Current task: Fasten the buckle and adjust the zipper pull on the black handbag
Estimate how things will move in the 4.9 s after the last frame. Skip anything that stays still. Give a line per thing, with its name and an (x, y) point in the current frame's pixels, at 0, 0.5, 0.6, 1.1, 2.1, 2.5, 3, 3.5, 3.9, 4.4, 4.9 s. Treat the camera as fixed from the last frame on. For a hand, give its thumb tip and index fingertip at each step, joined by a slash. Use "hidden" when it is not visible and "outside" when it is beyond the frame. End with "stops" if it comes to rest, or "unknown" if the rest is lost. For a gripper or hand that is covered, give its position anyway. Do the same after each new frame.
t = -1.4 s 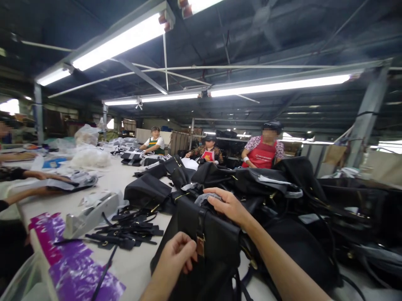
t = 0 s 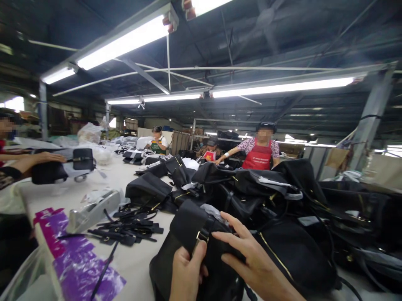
black handbag with gold buckle: (195, 255) (198, 257) (197, 252) (196, 259) (209, 270) (209, 273) (198, 253) (204, 254) (210, 253) (210, 254) (215, 256)
left hand: (204, 241)/(202, 260) (200, 245)/(206, 275) (197, 242)/(205, 273) (191, 254)/outside (211, 268)/(208, 274) (210, 288)/outside unknown
right hand: (225, 258)/(208, 238) (233, 259)/(215, 244) (230, 252)/(212, 240) (214, 268)/(195, 244) (224, 276)/(212, 269) (222, 274)/(210, 264) (218, 275)/(205, 266) (222, 261)/(214, 261) (227, 266)/(217, 259) (235, 265)/(219, 260) (236, 263)/(224, 264)

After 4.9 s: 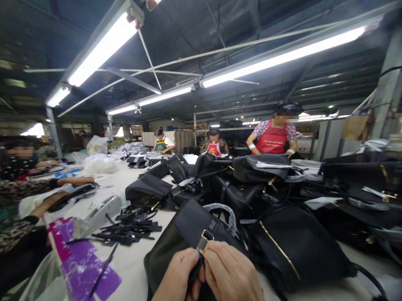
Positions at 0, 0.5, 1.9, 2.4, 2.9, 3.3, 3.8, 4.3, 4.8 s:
black handbag with gold buckle: (190, 251) (190, 253) (194, 252) (200, 254) (202, 257) (202, 258) (204, 260) stops
left hand: (198, 245)/(201, 277) (197, 256)/(198, 287) (188, 250)/(191, 258) unknown
right hand: (208, 257)/(198, 259) (209, 251)/(204, 263) (220, 243)/(219, 224) (233, 230)/(226, 226) (233, 235)/(232, 237) (235, 240)/(239, 254) (235, 240)/(230, 242) stops

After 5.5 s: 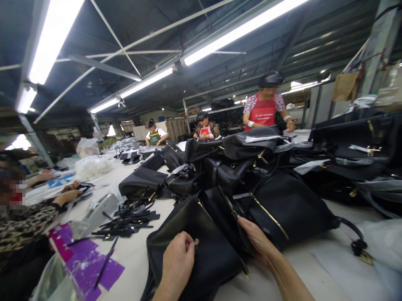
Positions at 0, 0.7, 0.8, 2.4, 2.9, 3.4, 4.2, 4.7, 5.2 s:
black handbag with gold buckle: (199, 241) (197, 240) (197, 240) (195, 236) (196, 241) (194, 236) (189, 233) stops
left hand: (187, 243)/(191, 250) (188, 234)/(182, 251) (182, 254)/(186, 253) unknown
right hand: (228, 216)/(223, 218) (228, 215)/(223, 220) (228, 215)/(225, 221) (230, 214)/(224, 220) (231, 213)/(234, 226) (234, 213)/(235, 222) (240, 207)/(242, 219) (231, 224)/(235, 263) (238, 263)/(237, 270)

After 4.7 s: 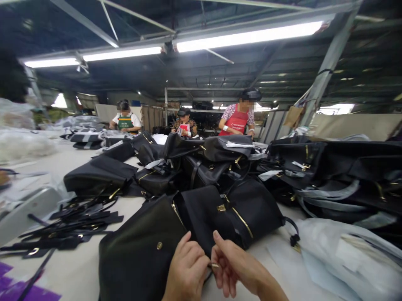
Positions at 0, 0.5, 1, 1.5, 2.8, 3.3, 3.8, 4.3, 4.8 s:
left hand: (202, 261)/(208, 268) (204, 264)/(212, 268) (205, 261)/(212, 271) (205, 261)/(212, 270) (202, 258)/(212, 269) (202, 261)/(212, 270) (203, 268)/(214, 267) (206, 268)/(214, 269) (207, 267)/(212, 272)
right hand: (209, 228)/(209, 269) (216, 271)/(211, 276) (213, 268)/(208, 274) (214, 272)/(211, 281) (216, 267)/(210, 280) (211, 272)/(207, 273) (213, 270)/(215, 279) (213, 273)/(211, 270) (213, 271)/(214, 279)

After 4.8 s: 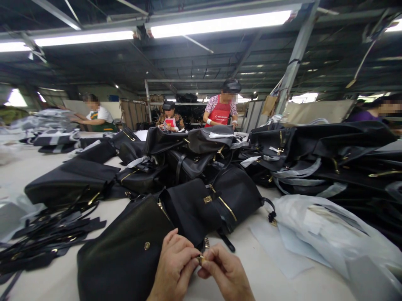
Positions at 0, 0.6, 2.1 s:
right hand: (200, 260)/(202, 267) (199, 256)/(201, 277) (211, 256)/(206, 267)

